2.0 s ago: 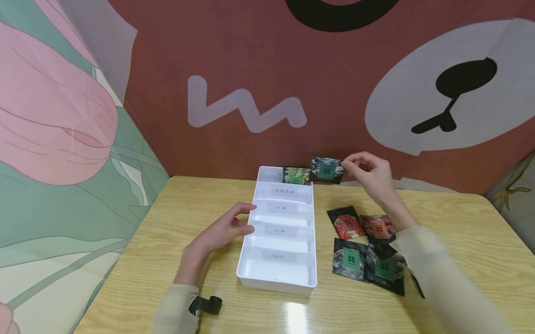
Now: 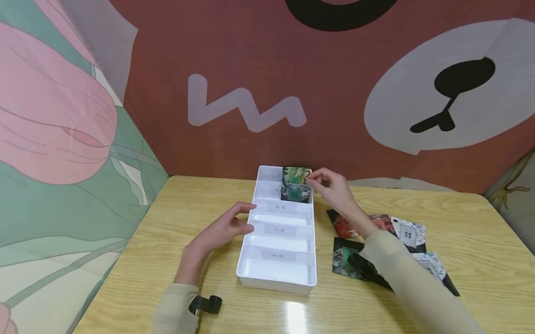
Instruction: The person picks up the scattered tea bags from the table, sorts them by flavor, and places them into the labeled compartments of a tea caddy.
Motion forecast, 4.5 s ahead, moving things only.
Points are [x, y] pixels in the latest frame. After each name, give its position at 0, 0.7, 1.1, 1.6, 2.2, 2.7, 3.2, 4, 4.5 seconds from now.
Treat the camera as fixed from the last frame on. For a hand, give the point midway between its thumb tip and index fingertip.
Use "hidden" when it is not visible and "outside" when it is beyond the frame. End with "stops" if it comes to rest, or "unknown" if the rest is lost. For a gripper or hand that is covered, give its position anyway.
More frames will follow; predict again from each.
right hand: [310, 180] [313, 182] [319, 183] [323, 187] [330, 194] [338, 200] [344, 205] [352, 208] [355, 212]

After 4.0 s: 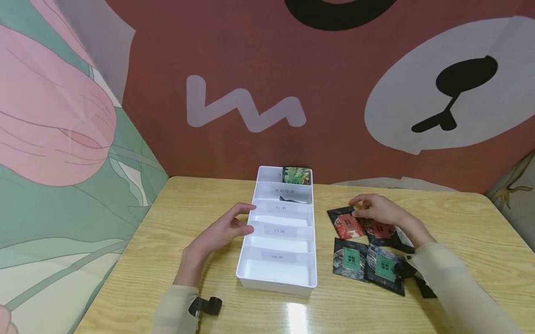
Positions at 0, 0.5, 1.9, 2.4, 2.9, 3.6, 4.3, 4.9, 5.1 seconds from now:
red and black tea bag: [347, 223] [347, 223] [343, 217] [340, 207] [332, 198] [315, 193] [299, 198] [297, 202] [297, 203]
right hand: [353, 209] [356, 212] [358, 204] [358, 198] [353, 190] [337, 184] [319, 188] [316, 195] [315, 196]

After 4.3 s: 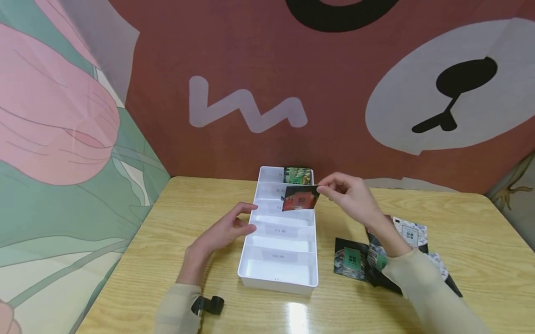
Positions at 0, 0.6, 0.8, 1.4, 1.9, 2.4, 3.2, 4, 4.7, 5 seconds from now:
red and black tea bag: [300, 198] [298, 202] [298, 203] [295, 211] stops
right hand: [320, 188] [317, 195] [316, 196] [317, 197] [320, 196] [328, 199] [350, 205] [369, 217] [383, 219] [388, 220]

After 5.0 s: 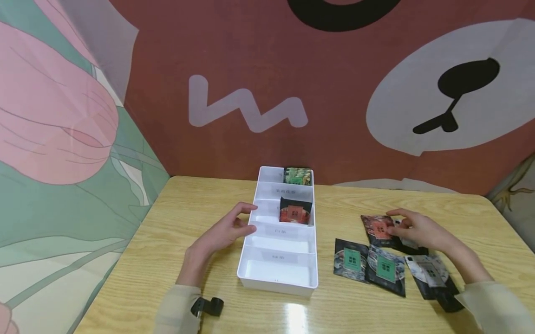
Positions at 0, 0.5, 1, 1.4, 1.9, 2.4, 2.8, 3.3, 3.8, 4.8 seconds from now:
red and black tea bag: [379, 230] [379, 230] [378, 233] [378, 233] [377, 231] [374, 228] [370, 225] [367, 219] [360, 216] [345, 205]
right hand: [389, 221] [390, 220] [390, 224] [389, 221] [388, 218] [385, 213] [384, 210] [384, 209] [378, 207] [365, 196]

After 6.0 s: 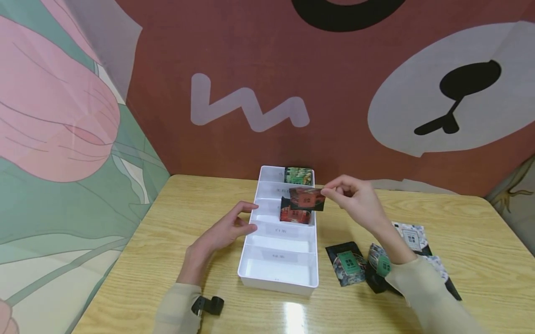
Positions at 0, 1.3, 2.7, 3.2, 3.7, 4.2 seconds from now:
red and black tea bag: [307, 199] [296, 212] stops
right hand: [326, 190] [311, 197] [341, 200] [362, 204] [374, 208] [388, 212]

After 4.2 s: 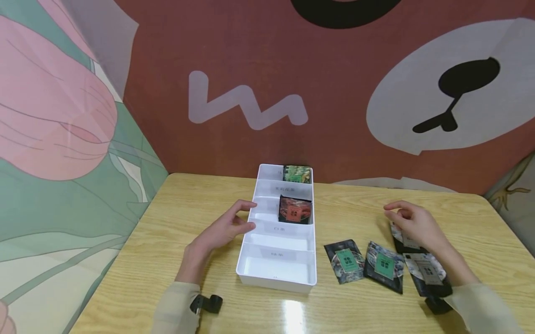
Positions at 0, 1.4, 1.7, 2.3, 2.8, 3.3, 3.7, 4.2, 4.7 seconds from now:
white and black tea bag: [407, 241] [407, 241] [407, 241] [408, 236] [407, 237] [405, 238] [403, 234] [396, 223] [387, 219]
right hand: [387, 210] [424, 222] [424, 226] [424, 229] [423, 230] [423, 228] [424, 222] [421, 214] [412, 209]

